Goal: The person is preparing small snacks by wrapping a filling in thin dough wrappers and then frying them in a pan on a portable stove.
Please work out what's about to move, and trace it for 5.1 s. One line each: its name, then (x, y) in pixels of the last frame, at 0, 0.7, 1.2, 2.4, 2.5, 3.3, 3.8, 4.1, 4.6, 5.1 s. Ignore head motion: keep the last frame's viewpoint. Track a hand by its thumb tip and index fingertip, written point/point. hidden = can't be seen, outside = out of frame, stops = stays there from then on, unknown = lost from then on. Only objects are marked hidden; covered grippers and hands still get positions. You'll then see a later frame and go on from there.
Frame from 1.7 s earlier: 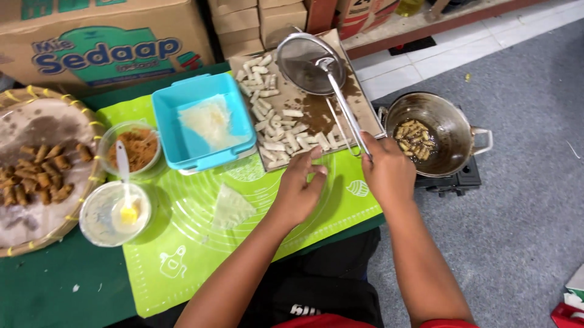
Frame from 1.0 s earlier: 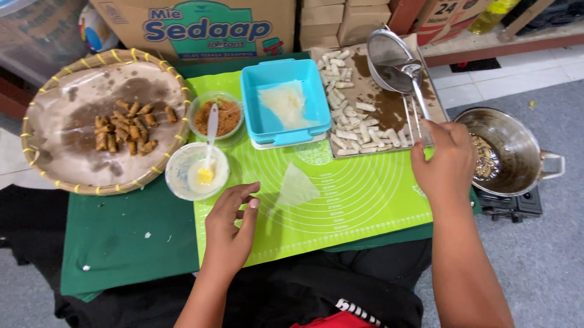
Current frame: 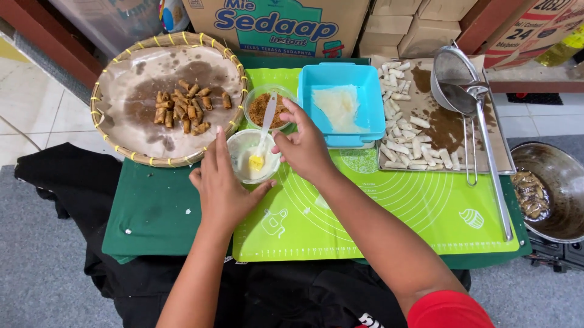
pastry brush with yellow bristles: (265, 130) (271, 147) (337, 137) (378, 145) (377, 145) (268, 147) (272, 154) stops
round plastic tub of white paste: (252, 156) (258, 164) (287, 178) (247, 157) stops
small clear plastic spoon: (288, 101) (288, 101) (288, 101) (288, 101) (288, 101) (288, 101) (286, 105) (286, 104) (290, 111) (291, 118)
left hand: (270, 187)/(216, 128) (269, 192)/(233, 136) (297, 206)/(267, 146) (312, 192)/(313, 179) (321, 193)/(323, 184) (230, 123)/(227, 124) (243, 118)/(241, 125) stops
right hand: (277, 136)/(288, 100) (277, 136)/(274, 139) (352, 124)/(346, 118) (396, 133)/(390, 126) (395, 134)/(389, 127) (285, 145)/(273, 134) (299, 105)/(299, 97) (298, 99)/(299, 99) (308, 102)/(313, 114) (308, 110)/(314, 122)

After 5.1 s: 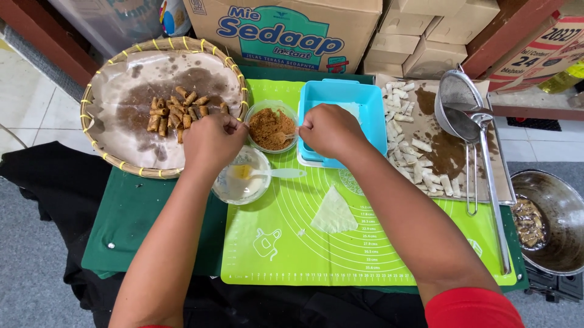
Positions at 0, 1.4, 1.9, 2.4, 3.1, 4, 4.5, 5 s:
small clear plastic spoon: (290, 136) (291, 138) (289, 135) (288, 132) (340, 138) (356, 208) stops
left hand: (242, 129)/(240, 136) (246, 130)/(241, 136) (247, 130)/(243, 138) (238, 125)/(238, 135) (172, 94)/(225, 85) (324, 227)/(323, 208) stops
right hand: (309, 129)/(314, 143) (309, 131)/(310, 142) (301, 130)/(305, 143) (307, 128)/(307, 137) (367, 138)/(363, 148) (377, 209)/(373, 213) (374, 209)/(372, 213) (372, 208)/(370, 211)

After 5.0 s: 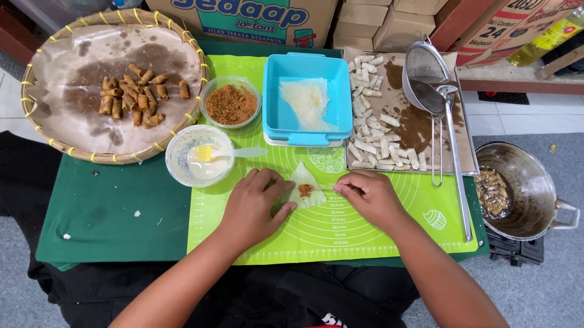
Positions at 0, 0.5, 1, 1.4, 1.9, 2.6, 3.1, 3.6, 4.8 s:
small clear plastic spoon: (321, 189) (321, 188) (321, 188) (323, 184) (261, 108) (260, 103) (242, 103) (246, 100) (246, 100)
left hand: (291, 203)/(289, 186) (291, 203)/(289, 185) (291, 202)/(290, 185) (287, 205)/(289, 186) (185, 124)/(173, 87) (218, 148)/(205, 112) (192, 135)/(188, 107) (281, 210)/(272, 196) (299, 197)/(299, 192)
right hand: (337, 185)/(335, 188) (338, 185)/(336, 189) (337, 184)/(336, 188) (344, 183)/(341, 188) (281, 106)/(290, 110) (275, 89)/(290, 101) (252, 86)/(262, 100) (323, 192)/(328, 192) (326, 198)/(327, 196)

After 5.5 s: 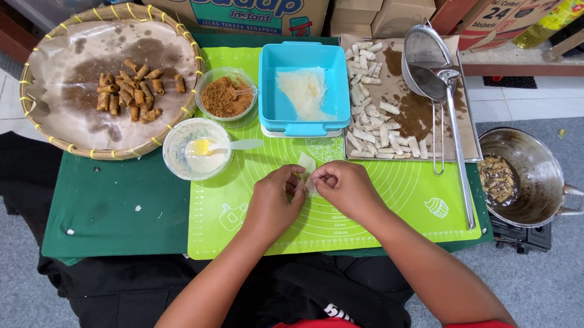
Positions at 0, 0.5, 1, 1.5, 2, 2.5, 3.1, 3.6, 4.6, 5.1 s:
left hand: (300, 188)/(301, 173) (300, 187)/(303, 163) (306, 193)/(308, 166) (306, 197)/(308, 182) (303, 190)/(302, 188) (306, 188)/(299, 189) (302, 185)/(301, 181) (303, 184)/(301, 185) (303, 182)/(301, 178) (303, 179)/(300, 178)
right hand: (319, 183)/(315, 181) (318, 185)/(313, 182) (324, 185)/(317, 184) (319, 189)/(321, 190) (314, 194)/(317, 188) (319, 186)/(321, 186) (314, 185)/(317, 183) (318, 180)/(319, 182) (313, 178)/(317, 180) (313, 178)/(316, 177)

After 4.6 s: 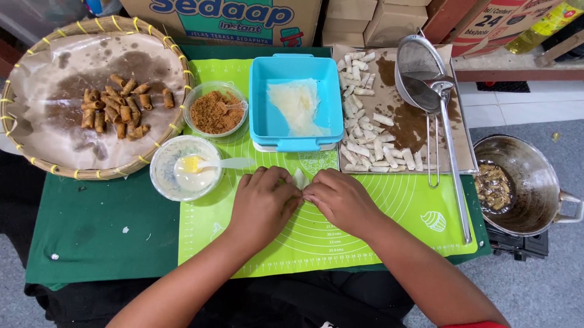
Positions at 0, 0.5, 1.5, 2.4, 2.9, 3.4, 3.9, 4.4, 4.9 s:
triangular dough wrapper: (300, 181) (301, 183) (304, 186) (304, 191) stops
left hand: (295, 200)/(294, 195) (296, 196)/(293, 195) (303, 202)/(298, 199) (291, 183)/(295, 176) (286, 182)/(298, 179) (299, 205)/(297, 198) (294, 198)/(292, 200) (293, 195)/(289, 198) (292, 192)/(287, 197)

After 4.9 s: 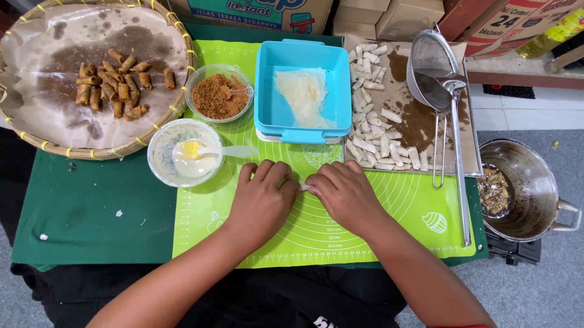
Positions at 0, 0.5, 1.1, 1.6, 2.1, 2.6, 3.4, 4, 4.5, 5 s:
triangular dough wrapper: (305, 187) (302, 184) (305, 183) (316, 184) (317, 182) (315, 180) (313, 178) (215, 164) (183, 146) (164, 143)
left hand: (295, 185)/(289, 189) (295, 181)/(292, 181) (295, 186)/(292, 184) (306, 188)/(306, 183) (304, 184)/(307, 179) (303, 182)/(307, 175) (313, 186)/(312, 176) (215, 171)/(213, 161) (175, 157)/(175, 146) (158, 154)/(157, 139)
right hand: (308, 187)/(311, 184) (311, 184)/(310, 185) (324, 178)/(313, 164) (314, 186)/(311, 178) (317, 185)/(314, 178) (318, 185)/(313, 174) (317, 184)/(315, 173) (292, 182)/(282, 158) (235, 163)/(229, 138) (263, 144)/(249, 135)

